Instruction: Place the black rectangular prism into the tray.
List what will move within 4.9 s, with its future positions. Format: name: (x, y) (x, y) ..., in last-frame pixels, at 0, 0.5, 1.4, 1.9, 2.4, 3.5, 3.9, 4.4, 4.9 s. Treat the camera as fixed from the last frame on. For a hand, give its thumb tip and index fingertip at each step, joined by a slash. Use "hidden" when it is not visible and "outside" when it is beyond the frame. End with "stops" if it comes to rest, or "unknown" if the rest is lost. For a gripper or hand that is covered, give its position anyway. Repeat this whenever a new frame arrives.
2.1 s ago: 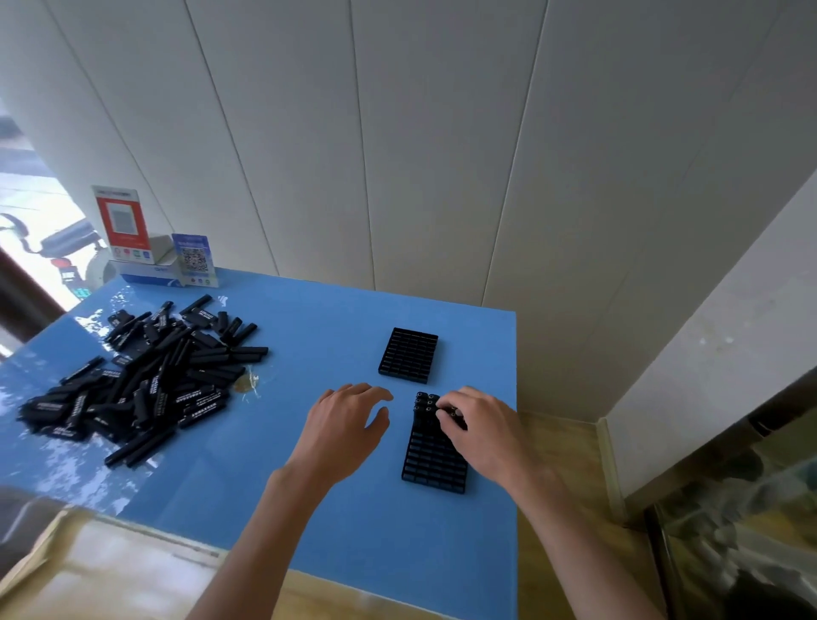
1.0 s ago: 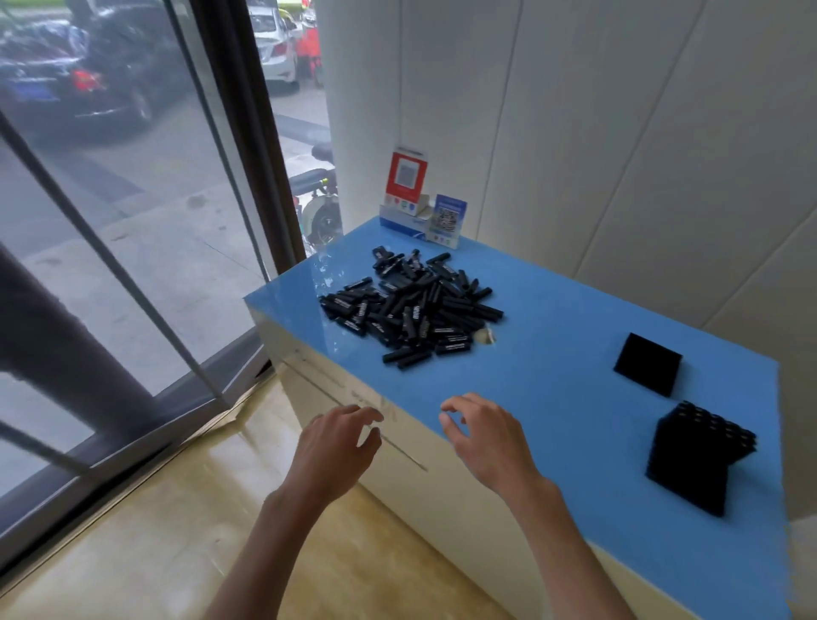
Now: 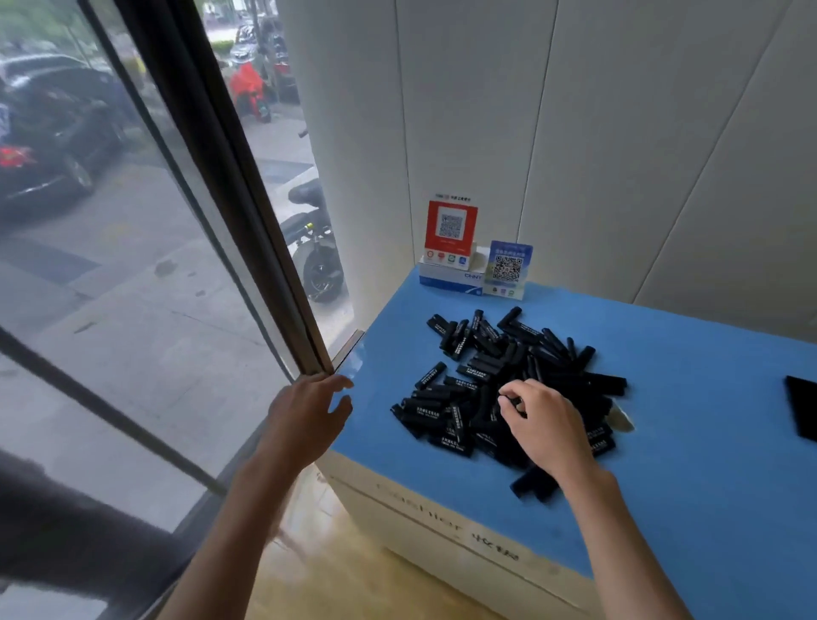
bunch of black lighters: hidden (442, 321) (454, 338) (437, 332) (449, 319) (396, 325) (391, 330) (399, 325) (444, 342)
small bunch of black lighters: hidden hidden hidden hidden hidden hidden (472, 348) (483, 336) (552, 402)
left hand: (345, 394)/(351, 381) (387, 344)/(394, 337) (441, 347)/(468, 323) (442, 342)/(430, 331) (466, 330)/(444, 334) (419, 327)/(412, 330) (412, 330)/(406, 335) (415, 338)/(410, 332) (460, 352)/(454, 350)
right hand: (502, 397)/(499, 396) (499, 375)/(499, 376) (504, 376)/(506, 377) (512, 373)/(511, 377) (521, 378)/(521, 381) (471, 370)/(483, 353) (469, 354)/(478, 350) (473, 325)/(473, 330) (544, 387)/(543, 389)

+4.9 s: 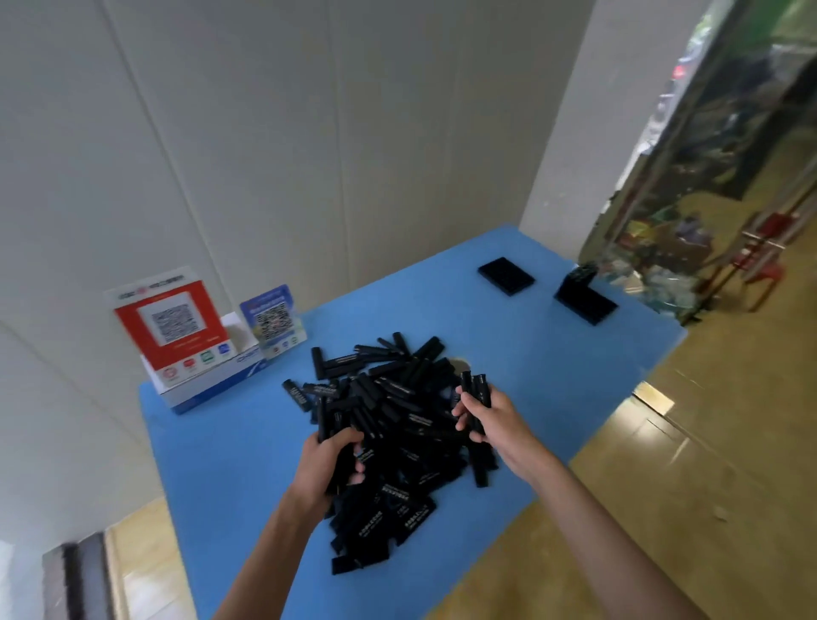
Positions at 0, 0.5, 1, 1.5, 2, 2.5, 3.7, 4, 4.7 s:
bunch of black lighters: (336, 447) (525, 434) (681, 400) (647, 332) (621, 300) (623, 295) (607, 298) (614, 294) (600, 303)
small bunch of black lighters: (476, 400) (677, 432) outside (746, 327) (655, 283) (628, 281) (618, 277) hidden hidden
left hand: (364, 439)/(357, 444) (549, 437)/(542, 436) (708, 408)/(695, 401) (667, 332)/(657, 332) (639, 290)/(627, 296) (631, 277)/(627, 290) (612, 282)/(611, 291) (617, 276)/(617, 285) (600, 284)/(593, 293)
right hand: (461, 395)/(457, 397) (662, 425)/(658, 424) outside/(814, 402) (735, 325)/(728, 324) (652, 283)/(645, 282) (628, 283)/(619, 284) (617, 271)/(616, 282) (609, 273)/(610, 276) (612, 255)/(610, 254)

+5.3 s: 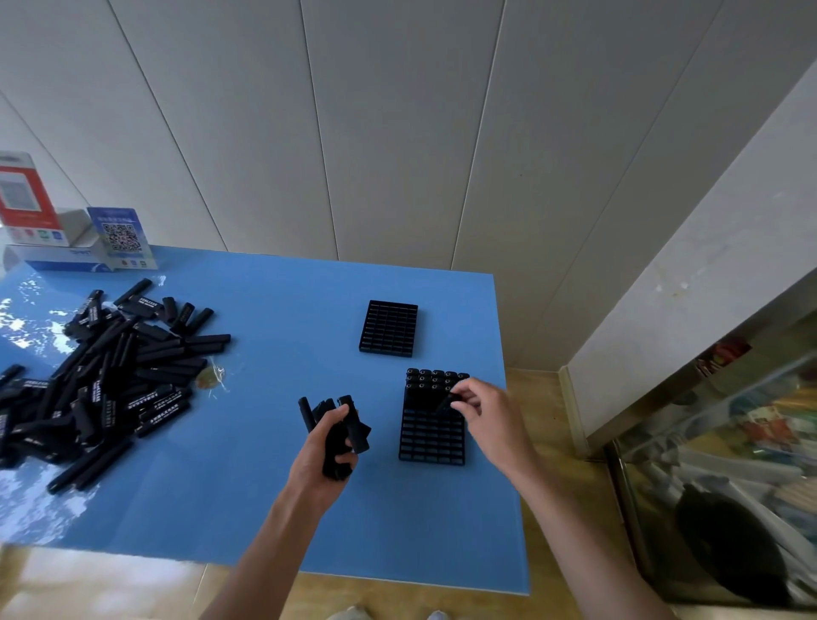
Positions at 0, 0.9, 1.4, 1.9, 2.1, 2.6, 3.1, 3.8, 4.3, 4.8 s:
bunch of black lighters: (336, 435) (333, 439) (350, 436) (365, 432) (349, 430) (327, 433) (333, 433) (378, 433) (360, 428) (345, 435)
black rectangular lighter: (446, 400) (411, 396) hidden hidden hidden hidden hidden hidden hidden hidden
black rectangular lighter: (354, 424) (353, 430) (383, 434) (406, 442) (430, 409) (429, 404) (426, 402) hidden hidden hidden
black rectangular lighter: hidden hidden hidden hidden hidden hidden hidden (395, 420) (442, 410) (445, 406)
left hand: (353, 411)/(357, 417) (354, 417)/(356, 423) (387, 417)/(378, 429) (407, 424)/(391, 432) (385, 415)/(371, 424) (359, 419)/(348, 426) (366, 421)/(354, 429) (417, 446)/(406, 435) (398, 431)/(383, 420) (372, 432)/(362, 432)
right hand: (455, 403)/(453, 395) (418, 401)/(415, 403) (390, 400)/(389, 413) (415, 415)/(413, 419) (436, 401)/(431, 398) (434, 401)/(428, 393) (429, 396)/(428, 397) (398, 417)/(399, 408) (445, 404)/(446, 393) (444, 410)/(442, 397)

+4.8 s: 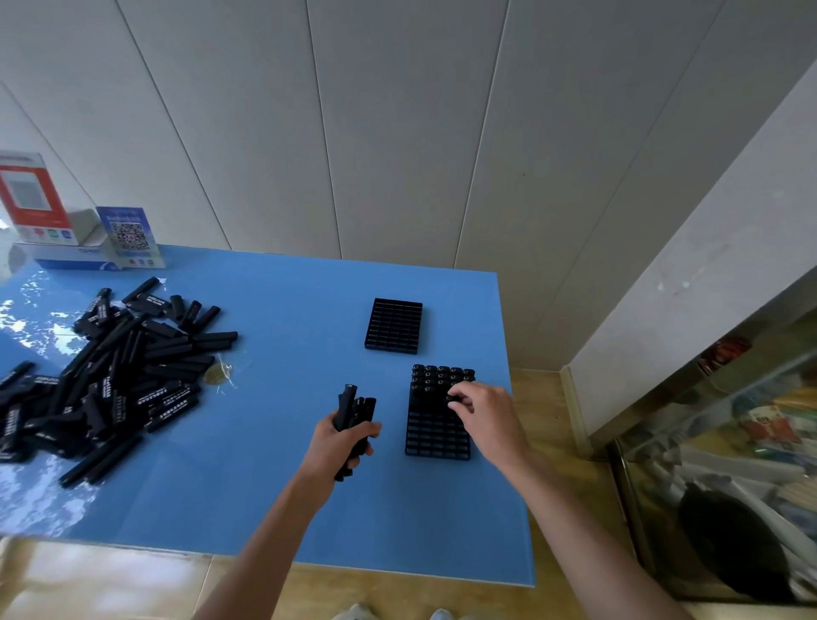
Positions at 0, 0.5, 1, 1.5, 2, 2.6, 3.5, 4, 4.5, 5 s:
bunch of black lighters: (352, 430) (357, 429) (350, 432) (362, 432) (381, 427) (379, 418) (347, 432) (349, 432) (363, 430) (379, 428)
black rectangular lighter: hidden hidden hidden (383, 417) (412, 423) (439, 407) (468, 400) (456, 401) (455, 397) hidden
black rectangular lighter: hidden hidden hidden hidden hidden hidden hidden hidden (379, 418) (412, 419)
left hand: (379, 427)/(369, 427) (381, 424)/(369, 427) (374, 428)/(363, 429) (388, 431)/(375, 433) (417, 424)/(400, 423) (417, 412)/(400, 413) (376, 431)/(367, 429) (377, 430)/(368, 425) (386, 423)/(385, 421) (417, 424)/(403, 423)
right hand: (449, 405)/(448, 393) (442, 390)/(439, 381) (447, 403)/(444, 393) (445, 390)/(442, 377) (427, 415)/(430, 409) (444, 427)/(446, 411) (468, 406)/(466, 393) (461, 402)/(455, 395) (456, 394)/(455, 394) (428, 404)/(430, 403)

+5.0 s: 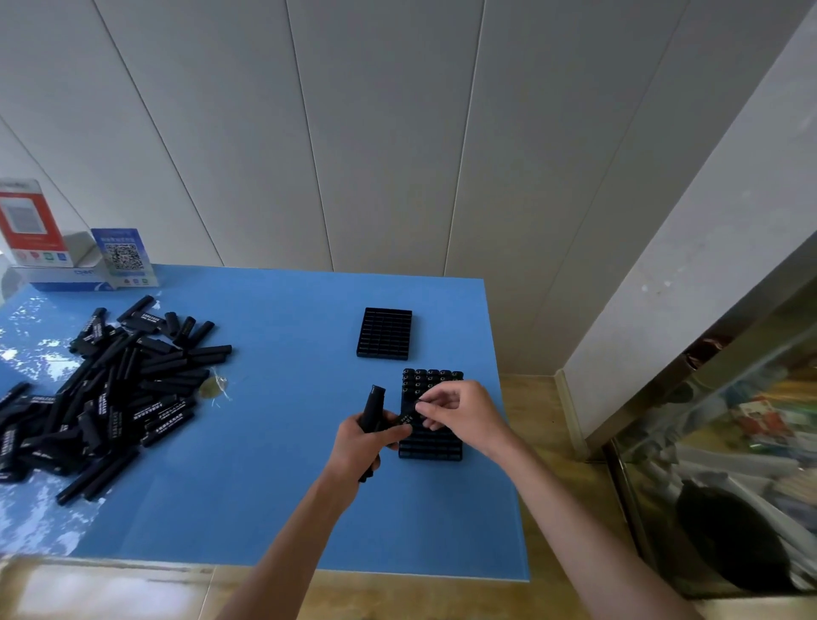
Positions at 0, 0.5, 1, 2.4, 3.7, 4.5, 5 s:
bunch of black lighters: (371, 431) (352, 428) (353, 428) (356, 425) (322, 436) (332, 438) (325, 441)
black rectangular lighter: (403, 421) (468, 401) (465, 407) hidden hidden hidden hidden
black rectangular lighter: hidden (360, 412) (363, 413) (380, 417) (422, 402) (416, 408) (409, 403)
black rectangular lighter: hidden (347, 403) (345, 404) (359, 400) (323, 411) (324, 402) (324, 402)
left hand: (409, 425)/(396, 426) (374, 420)/(369, 417) (374, 420)/(369, 422) (394, 428)/(381, 412) (353, 432)/(333, 431) (342, 413)/(346, 421) (335, 415)/(340, 421)
right hand: (418, 405)/(420, 404) (470, 404)/(470, 402) (460, 410)/(459, 404) (395, 406)/(393, 404) (417, 410)/(421, 401) (415, 410)/(418, 401) (403, 406)/(409, 400)

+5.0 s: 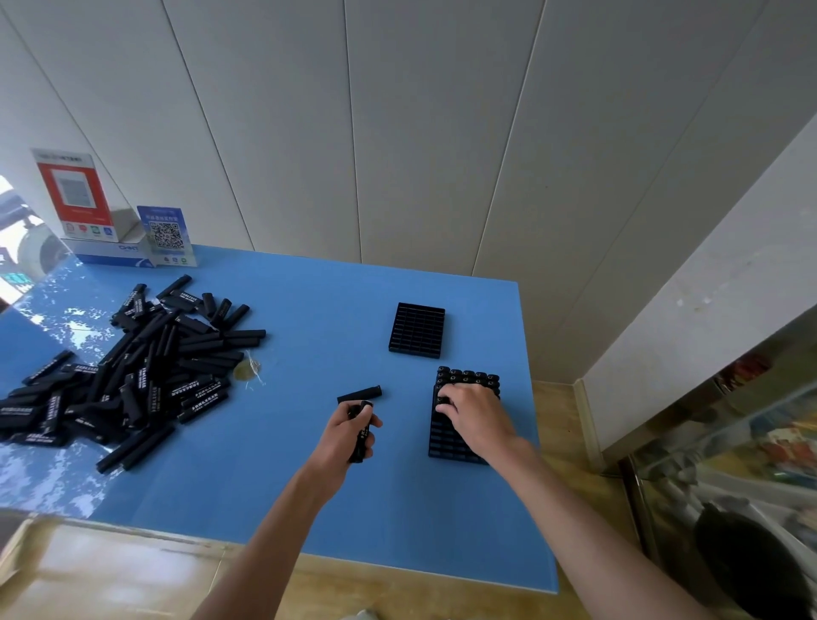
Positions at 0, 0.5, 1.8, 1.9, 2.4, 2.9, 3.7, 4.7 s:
bunch of black lighters: (359, 433) hidden (395, 422) (385, 417) (378, 433) (365, 430) (380, 427) (395, 412)
black rectangular lighter: (360, 394) (363, 395) (429, 410) (434, 408) (466, 406) (457, 411) (460, 401) hidden
black rectangular lighter: hidden hidden hidden hidden (390, 417) (380, 412) (406, 406) (486, 411)
left hand: (370, 408)/(374, 414) (360, 407)/(356, 399) (425, 409)/(418, 422) (413, 401)/(400, 413) (391, 411)/(400, 421) (378, 400)/(390, 410) (403, 401)/(413, 407) (402, 389)/(417, 402)
right hand: (437, 405)/(443, 399) (446, 405)/(447, 387) (445, 402)/(448, 397) (456, 396)/(460, 393) (466, 408)/(469, 399) (454, 413)/(456, 407) (461, 398)/(459, 394) (483, 417)/(487, 419)

